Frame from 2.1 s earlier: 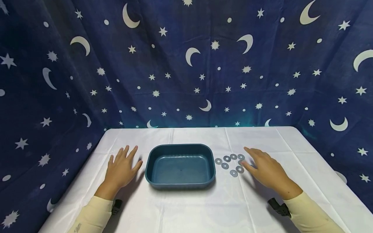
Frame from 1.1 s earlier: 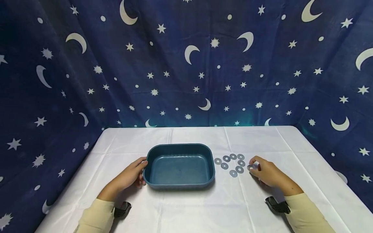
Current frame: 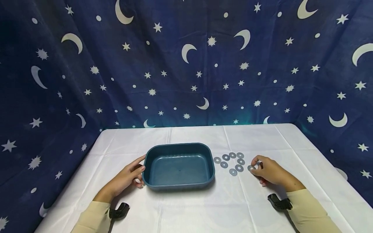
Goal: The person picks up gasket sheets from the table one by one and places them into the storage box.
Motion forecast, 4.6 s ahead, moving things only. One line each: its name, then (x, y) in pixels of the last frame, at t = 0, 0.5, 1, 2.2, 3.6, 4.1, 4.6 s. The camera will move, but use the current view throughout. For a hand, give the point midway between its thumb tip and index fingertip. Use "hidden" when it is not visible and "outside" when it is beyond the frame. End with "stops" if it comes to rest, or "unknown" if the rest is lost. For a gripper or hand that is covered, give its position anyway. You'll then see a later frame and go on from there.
round metal washer: (251, 168) (253, 170) (251, 170) (206, 163) (182, 174) stops
right hand: (253, 171) (255, 173) (255, 172) (208, 164) (182, 172) stops

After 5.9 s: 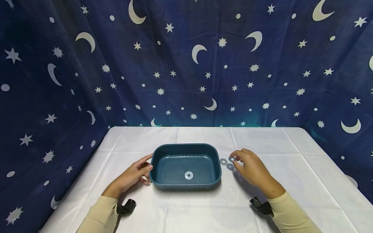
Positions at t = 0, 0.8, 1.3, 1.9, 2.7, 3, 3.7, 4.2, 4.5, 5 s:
round metal washer: hidden (239, 173) (239, 174) (239, 173) (238, 175) (235, 173) (230, 173) (223, 171) (217, 168) (203, 161)
right hand: (234, 160) (240, 175) (241, 176) (241, 174) (240, 173) (236, 172) (232, 173) (225, 172) (217, 168) (203, 162)

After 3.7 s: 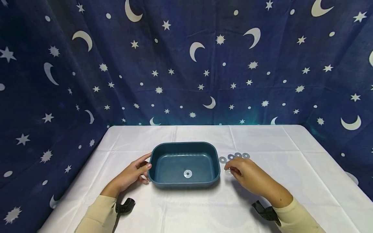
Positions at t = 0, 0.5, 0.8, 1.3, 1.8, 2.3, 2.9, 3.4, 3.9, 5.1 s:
round metal washer: (229, 171) (221, 169) (215, 166) (201, 160) (192, 162) (188, 162) (188, 164) stops
right hand: (230, 172) (223, 170) (215, 166) (201, 160) (192, 161) (187, 161) (188, 164) (188, 164) (188, 163) (233, 155)

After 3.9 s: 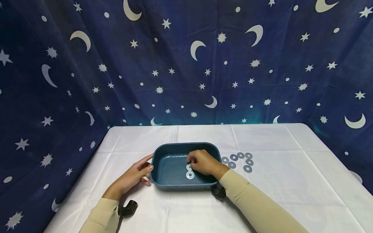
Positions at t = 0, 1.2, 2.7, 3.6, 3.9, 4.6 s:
right hand: (190, 164) (235, 156) (249, 172) (250, 171) (250, 170) (243, 168)

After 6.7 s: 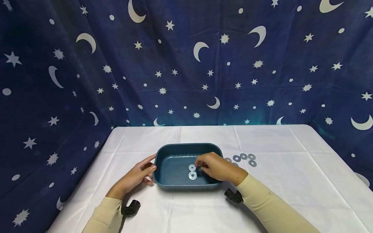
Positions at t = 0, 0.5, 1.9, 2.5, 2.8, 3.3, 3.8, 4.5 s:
right hand: (199, 169) (199, 169) (220, 158) (231, 157) (234, 161) (235, 166) stops

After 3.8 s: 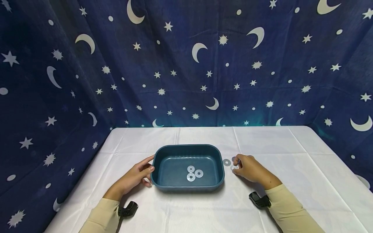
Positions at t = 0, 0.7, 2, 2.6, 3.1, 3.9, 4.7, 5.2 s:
round metal washer: (234, 168) (233, 168) (219, 162) (205, 161) (201, 162) (197, 163) stops
right hand: (236, 170) (235, 167) (220, 162) (205, 161) (201, 162) (197, 163) (197, 158) (220, 152)

